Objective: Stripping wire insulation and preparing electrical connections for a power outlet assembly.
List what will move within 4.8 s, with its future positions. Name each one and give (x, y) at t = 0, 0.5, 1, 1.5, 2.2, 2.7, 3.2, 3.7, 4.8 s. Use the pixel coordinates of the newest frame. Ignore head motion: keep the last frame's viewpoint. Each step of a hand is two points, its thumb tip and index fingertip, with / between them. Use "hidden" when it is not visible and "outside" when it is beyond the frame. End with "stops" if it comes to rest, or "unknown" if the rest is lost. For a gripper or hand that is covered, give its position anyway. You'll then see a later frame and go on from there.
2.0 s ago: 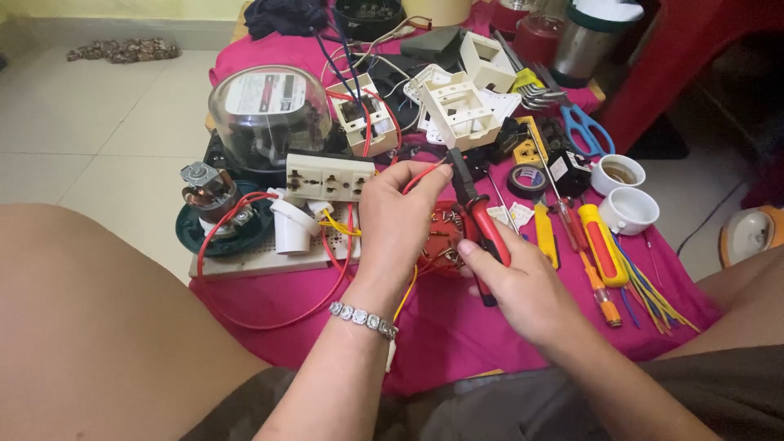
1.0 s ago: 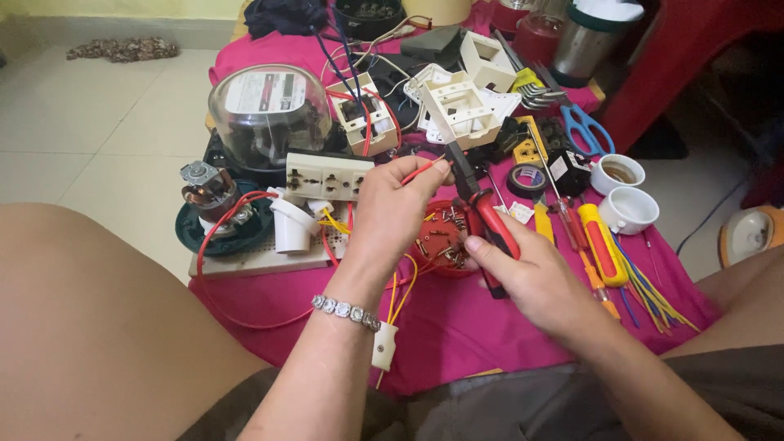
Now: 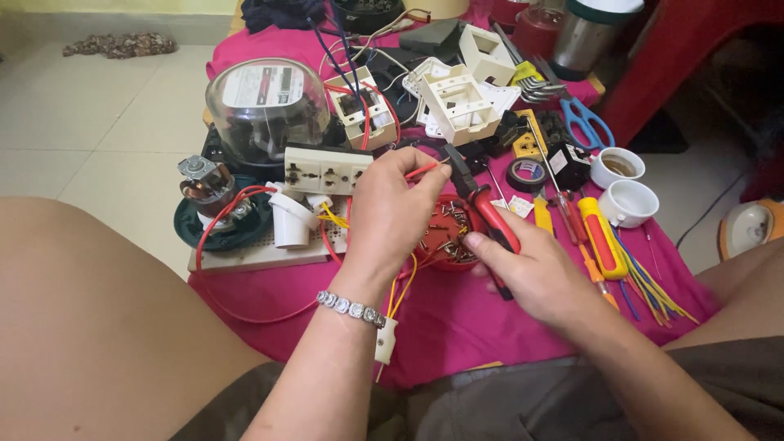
red and black pliers: (484, 206) (481, 212) (474, 214) (466, 206) (470, 203) (463, 205) (463, 199) (466, 197) (524, 194)
red insulated wire: (421, 170) (423, 175) (427, 176) (411, 167) (422, 167) (413, 163) (411, 159) (409, 158) (473, 146)
left hand: (444, 177)/(445, 179) (441, 180)/(441, 181) (444, 184)/(441, 179) (434, 163)/(439, 167) (437, 161)/(443, 179) (427, 158)/(439, 182) (422, 150)/(437, 170) (418, 151)/(437, 168) (464, 148)/(478, 146)
right hand: (476, 244)/(470, 225) (472, 243)/(469, 247) (467, 246)/(463, 241) (476, 219)/(445, 227) (465, 232)/(451, 231) (469, 225)/(446, 228) (473, 214)/(437, 214) (483, 209)/(440, 211) (516, 218)/(503, 209)

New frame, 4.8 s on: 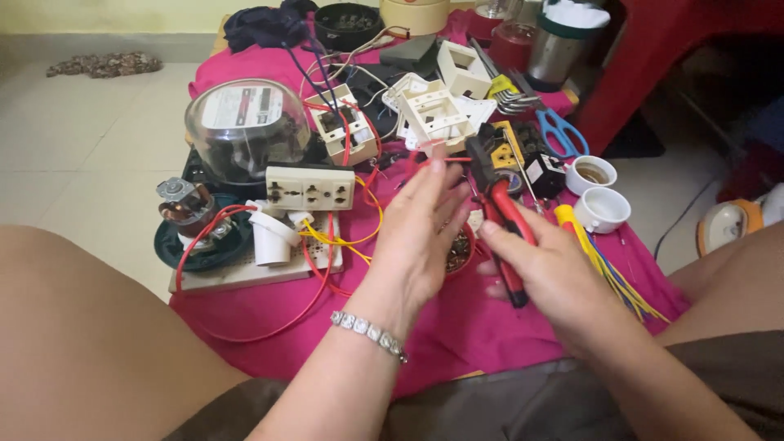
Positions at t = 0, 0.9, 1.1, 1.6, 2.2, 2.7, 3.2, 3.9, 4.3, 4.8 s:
red and black pliers: (497, 205) (465, 244) (466, 241) (466, 241) (464, 244) (462, 240) (460, 239) (467, 251) (489, 238) (499, 202)
red insulated wire: (446, 159) (415, 162) (415, 165) (416, 169) (412, 165) (410, 166) (405, 165) (345, 113) (355, 148) (382, 161)
left hand: (436, 163)/(452, 158) (397, 145)/(422, 141) (398, 151)/(420, 148) (401, 155)/(425, 151) (402, 156)/(425, 151) (400, 154)/(423, 150) (394, 151)/(416, 147) (337, 108)/(357, 102) (335, 137)/(361, 130) (374, 153)/(383, 160)
right hand: (490, 229)/(479, 220) (474, 270)/(449, 266) (473, 268)/(448, 263) (473, 267)/(450, 259) (468, 269)/(448, 259) (465, 269)/(447, 261) (459, 264)/(442, 265) (470, 289)/(460, 258) (481, 267)/(482, 237) (497, 225)/(510, 218)

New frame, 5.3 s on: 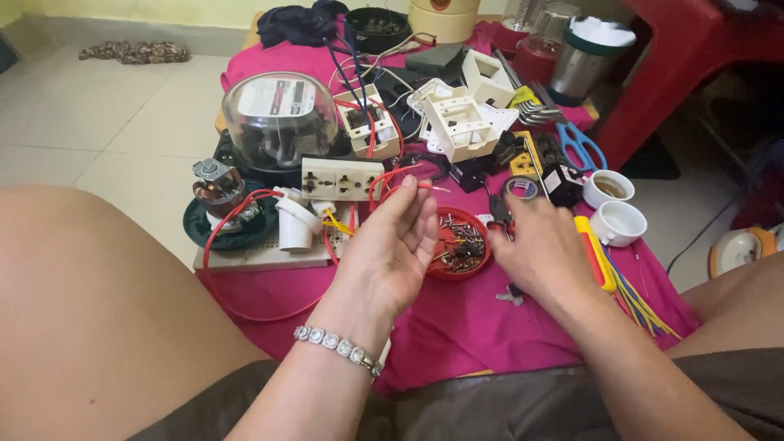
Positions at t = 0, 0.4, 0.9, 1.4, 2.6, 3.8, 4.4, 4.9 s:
red and black pliers: (502, 214) hidden hidden hidden hidden (515, 266) stops
red insulated wire: (414, 185) (428, 192) (438, 195) (436, 193) (442, 192) (469, 197) (466, 198) (469, 204)
left hand: (408, 176)/(417, 187) (418, 184)/(426, 195) (431, 184)/(429, 188) (423, 180)/(418, 189) (432, 182)/(428, 185) (457, 213)/(459, 197) (447, 198)/(454, 194) (452, 203)/(460, 202)
right hand: (497, 232)/(509, 200) (455, 206)/(452, 191) (466, 202)/(455, 205) (457, 204)/(456, 203) (487, 179)/(465, 211) (497, 190)/(490, 203) (503, 181)/(493, 183) (491, 199)/(483, 200)

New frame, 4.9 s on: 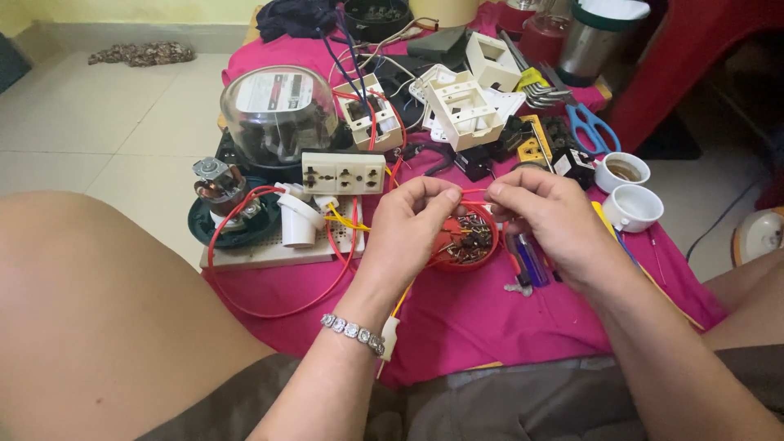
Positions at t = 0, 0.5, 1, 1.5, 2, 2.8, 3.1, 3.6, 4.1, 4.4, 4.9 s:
red and black pliers: (517, 260) (517, 260) (517, 260) (517, 260) (517, 260) (517, 260) (517, 260) (517, 260) (517, 260) (517, 260) (514, 221)
red insulated wire: (470, 196) (469, 200) (436, 198) (448, 192) (443, 199) (447, 210) (448, 203) (455, 200) (452, 201) (457, 205) (433, 210)
left hand: (453, 195)/(462, 193) (456, 201)/(463, 198) (437, 195)/(444, 202) (445, 201)/(445, 196) (431, 196)/(433, 196) (429, 200)/(436, 192) (442, 198)/(449, 188) (459, 213)/(460, 205) (453, 206)/(455, 204) (466, 217)/(463, 209) (440, 222)/(433, 219)
right hand: (493, 190)/(485, 192) (490, 202)/(481, 197) (540, 213)/(551, 209) (515, 233)/(524, 236) (506, 236)/(526, 231) (482, 221)/(478, 215) (490, 209)/(485, 221) (488, 204)/(494, 231) (487, 217)/(482, 215) (492, 202)/(482, 220) (497, 249)/(545, 227)

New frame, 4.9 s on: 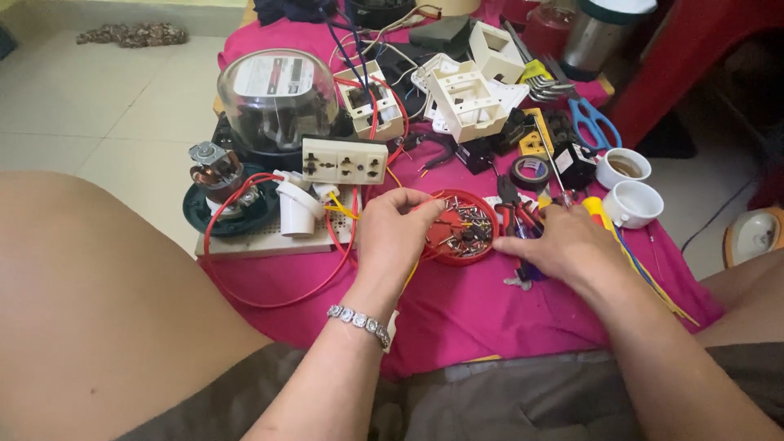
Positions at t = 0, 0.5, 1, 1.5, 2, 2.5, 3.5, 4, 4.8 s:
red and black pliers: (514, 213) (527, 198) (506, 158) (483, 213) (472, 226) (472, 222) (473, 220) (474, 218) (475, 226)
red insulated wire: (434, 200) (432, 194) (422, 181) (420, 174) (418, 173) (427, 177) (431, 181) stops
left hand: (441, 212)/(433, 209) (437, 203)/(433, 199) (427, 189)/(433, 181) (422, 181)/(425, 180) (420, 178)/(428, 178) (432, 185)/(439, 187) (437, 186)/(441, 188) stops
right hand: (496, 241)/(545, 219) (525, 196)/(535, 214) (525, 218)/(468, 176) (485, 247)/(484, 201) (470, 252)/(474, 210) (469, 253)/(474, 206) (473, 253)/(456, 228) (471, 254)/(455, 256) (470, 256)/(456, 244)

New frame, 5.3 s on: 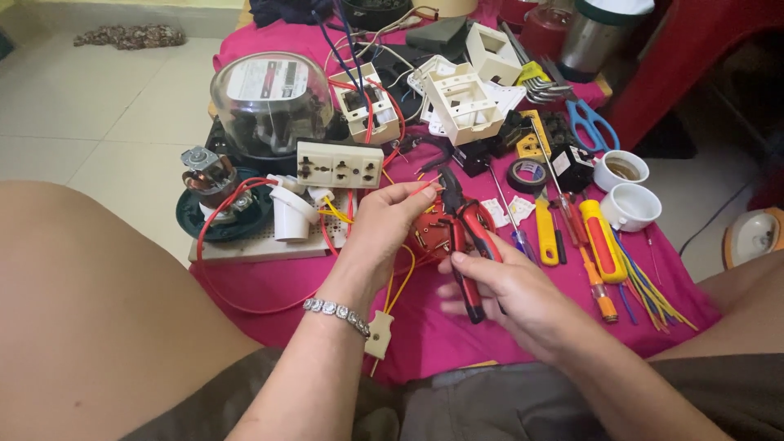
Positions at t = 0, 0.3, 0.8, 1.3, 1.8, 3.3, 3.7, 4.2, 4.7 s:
left hand: (427, 195)/(438, 189) (427, 193)/(437, 188) (429, 190)/(429, 182) (431, 191)/(433, 186) (428, 189)/(430, 183) (427, 182)/(431, 177) (430, 179)/(435, 178) (430, 177)/(435, 176) (437, 181)/(440, 180)
right hand: (462, 255)/(450, 248) (459, 250)/(451, 247) (460, 244)/(452, 239) (459, 245)/(452, 246) (458, 241)/(451, 244) (460, 246)/(453, 240) (459, 241)/(452, 238) (461, 240)/(457, 239) (466, 239)/(459, 241)

